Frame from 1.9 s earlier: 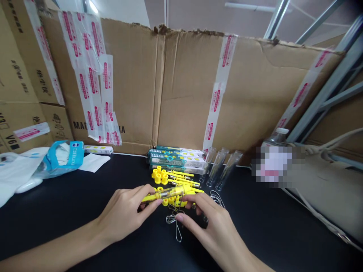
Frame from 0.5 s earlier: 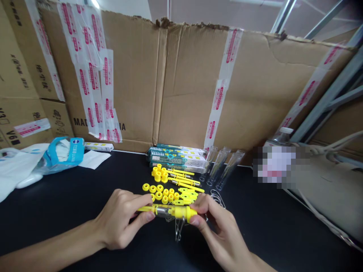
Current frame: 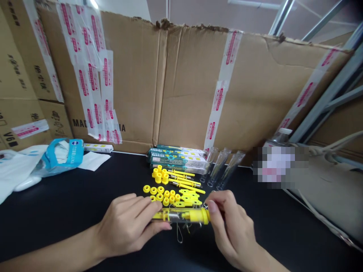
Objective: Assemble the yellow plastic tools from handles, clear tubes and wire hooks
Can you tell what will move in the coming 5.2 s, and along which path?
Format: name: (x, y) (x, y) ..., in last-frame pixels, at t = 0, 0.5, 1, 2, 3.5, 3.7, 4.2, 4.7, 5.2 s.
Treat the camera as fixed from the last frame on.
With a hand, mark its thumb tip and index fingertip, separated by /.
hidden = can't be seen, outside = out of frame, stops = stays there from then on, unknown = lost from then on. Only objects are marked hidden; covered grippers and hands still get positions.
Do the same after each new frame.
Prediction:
yellow tool with clear tube and wire hooks: (177, 216) (173, 207) (174, 210) (172, 204) (170, 219) (170, 217) (166, 225) (164, 222) (162, 198)
small yellow end cap: (208, 216) (198, 205) (200, 206) (197, 200) hidden hidden hidden hidden (191, 189)
left hand: (167, 223)/(161, 211) (166, 213)/(161, 199) (169, 221)/(160, 207) (165, 209)/(157, 199) (160, 222)/(153, 217) (159, 218)/(150, 224) (163, 214)/(139, 235) (162, 207)/(139, 233) (156, 190)/(139, 215)
right hand: (210, 204)/(204, 207) (193, 178)/(191, 179) (199, 179)/(195, 177) (194, 183)/(193, 181) (201, 219)/(207, 239) (199, 220)/(208, 242) (190, 222)/(201, 240) (201, 222)/(198, 240) (198, 210)/(193, 204)

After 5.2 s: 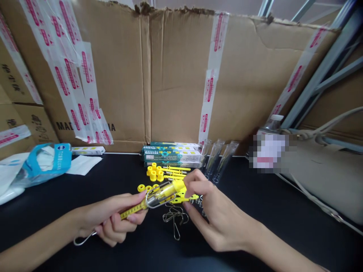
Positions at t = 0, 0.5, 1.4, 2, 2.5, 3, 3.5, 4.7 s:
small yellow end cap: (184, 185) (182, 184) (181, 197) (180, 200) (182, 202) (184, 198) stops
left hand: (148, 190)/(131, 218) (152, 194)/(137, 219) (140, 194)/(144, 192) (138, 197)/(144, 199) (138, 199)/(147, 197) (145, 204)/(147, 202) (143, 199)/(147, 199) (145, 202)/(146, 205)
right hand: (192, 206)/(186, 201) (181, 186)/(179, 184) (179, 198)/(178, 190) (180, 211)/(183, 204) (178, 208)/(182, 208) (185, 202)/(184, 201) (185, 203)/(187, 208) (184, 207)/(176, 193)

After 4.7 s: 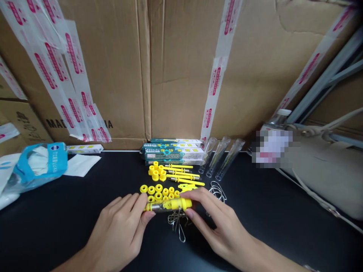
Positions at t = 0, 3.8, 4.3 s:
yellow tool with clear tube and wire hooks: (163, 206) (163, 226) (164, 228)
small yellow end cap: (188, 203) (191, 221) (192, 220)
left hand: (149, 208)/(149, 209) (154, 240)/(150, 224) (155, 240)/(147, 226)
right hand: (190, 213)/(181, 200) (193, 217)/(189, 218) (192, 213)/(199, 229)

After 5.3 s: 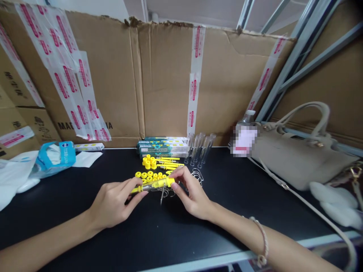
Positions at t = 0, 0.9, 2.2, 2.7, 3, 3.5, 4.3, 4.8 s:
right hand: (173, 185)/(171, 182) (172, 185)/(168, 182) (170, 180)/(168, 179) (172, 182)/(169, 178) (172, 181)/(174, 188) (173, 183)/(174, 182) (170, 189)/(170, 184) (172, 184)/(173, 188)

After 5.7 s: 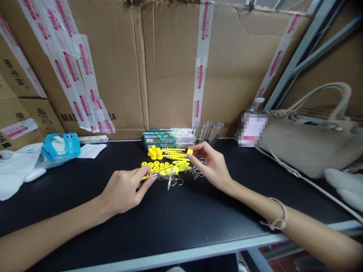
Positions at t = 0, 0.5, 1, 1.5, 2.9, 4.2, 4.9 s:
yellow tool with clear tube and wire hooks: (162, 173) (162, 176) (164, 181) (164, 179) (157, 169) (164, 175) (164, 170)
small yellow end cap: (190, 152) (182, 163) (173, 161) hidden hidden hidden hidden
left hand: (152, 177)/(148, 180) (154, 180)/(150, 181) (156, 184)/(152, 183) (155, 183)/(151, 183) (151, 174)/(144, 175) (159, 181)/(150, 184) (154, 177)/(149, 171)
right hand: (189, 156)/(190, 153) (181, 165)/(181, 162) (176, 162)/(172, 160) (178, 162)/(168, 161) (175, 171)/(177, 173) (173, 171)/(183, 170) (175, 171)/(173, 166)

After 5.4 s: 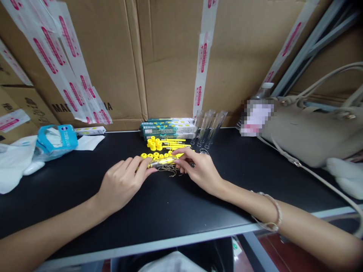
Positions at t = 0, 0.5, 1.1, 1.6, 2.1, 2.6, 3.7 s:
yellow tool with clear tube and wire hooks: (161, 162) (164, 168) (164, 168) (165, 170) (164, 169) (162, 165) (162, 163)
left hand: (155, 169)/(149, 162) (157, 175)/(152, 171) (158, 175)/(152, 171) (158, 178)/(153, 173) (157, 176)/(152, 173) (155, 173)/(150, 169) (155, 171)/(151, 165)
right hand: (176, 161)/(172, 158) (174, 167)/(182, 164) (174, 168)/(176, 164) (171, 170)/(178, 162) (171, 169)/(184, 169) (171, 165)/(174, 160) (171, 167)/(180, 165)

